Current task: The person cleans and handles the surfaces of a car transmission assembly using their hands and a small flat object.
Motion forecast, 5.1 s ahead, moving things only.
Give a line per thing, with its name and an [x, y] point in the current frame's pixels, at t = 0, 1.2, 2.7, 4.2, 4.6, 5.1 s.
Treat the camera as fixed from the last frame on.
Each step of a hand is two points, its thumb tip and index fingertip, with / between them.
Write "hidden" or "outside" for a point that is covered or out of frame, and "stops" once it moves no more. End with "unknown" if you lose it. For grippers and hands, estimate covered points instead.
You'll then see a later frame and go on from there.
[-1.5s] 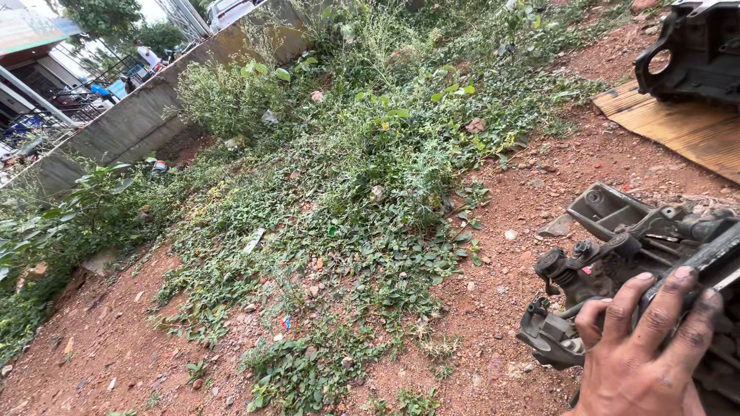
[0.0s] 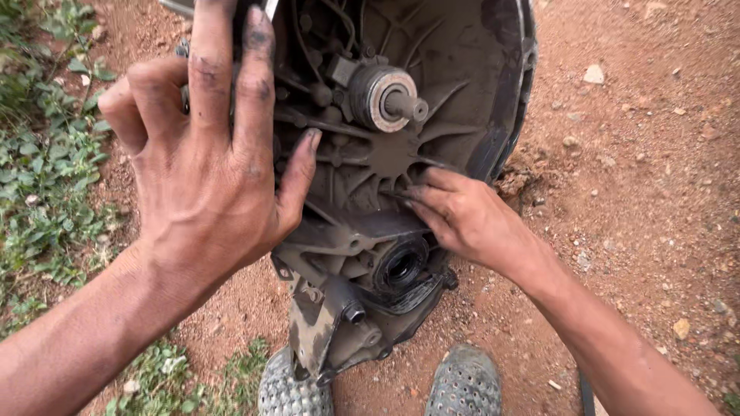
grey metal transmission housing: [390, 158] [361, 154] [378, 139] [381, 158] [374, 167] [372, 174]
small flat dark scraper blade: [402, 196] hidden [389, 235] [393, 246] [422, 241] [403, 243]
left hand: [293, 152]/[250, 30] [291, 131]/[242, 21] [255, 115]/[255, 21] [243, 117]/[246, 41] [242, 113]/[235, 35] [239, 92]/[226, 20]
right hand: [408, 203]/[402, 183] [372, 194]/[380, 187] [378, 241]/[362, 220] [396, 247]/[398, 233] [402, 237]/[405, 226] [374, 247]/[374, 235]

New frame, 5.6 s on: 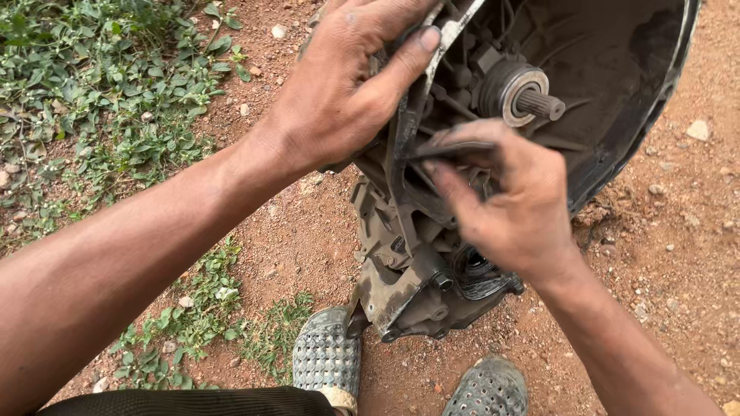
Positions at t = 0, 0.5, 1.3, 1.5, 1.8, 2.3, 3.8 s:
grey metal transmission housing: [486, 129] [480, 94] [488, 137] [490, 103] [490, 122] [495, 83] [470, 147]
small flat dark scraper blade: [453, 150] [452, 143] [431, 210] [443, 168] [437, 203] [457, 145] [442, 235]
left hand: [427, 42]/outside [428, 38]/outside [426, 21]/outside [424, 24]/outside [423, 28]/outside [416, 26]/outside [415, 21]/outside
right hand: [434, 178]/[441, 159] [434, 152]/[442, 142] [418, 168]/[416, 145] [428, 174]/[426, 152] [420, 185]/[416, 166] [426, 156]/[420, 143] [438, 215]/[425, 199]

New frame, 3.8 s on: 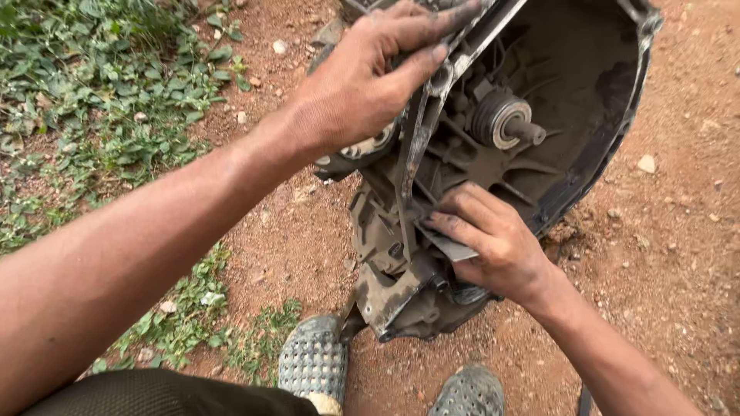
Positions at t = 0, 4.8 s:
small flat dark scraper blade: [446, 242] [440, 215]
right hand: [442, 223]/[434, 207] [410, 206]/[414, 201]

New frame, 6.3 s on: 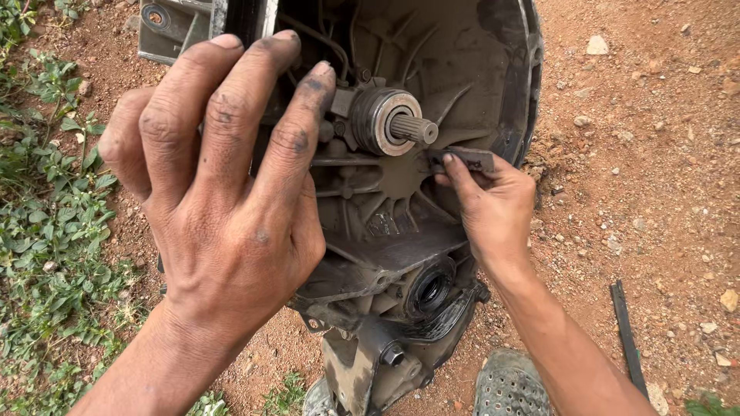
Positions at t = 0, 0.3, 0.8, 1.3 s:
grey metal transmission housing: [395, 179] [397, 186] [379, 193] [362, 212]
small flat dark scraper blade: [462, 159] [448, 172] [457, 168] [448, 171]
left hand: [292, 145]/[314, 82] [291, 144]/[315, 87] [258, 144]/[169, 51] [247, 151]/[157, 57]
right hand: [441, 165]/[439, 156] [420, 169]/[419, 167] [420, 160]/[423, 170] [417, 165]/[442, 157]

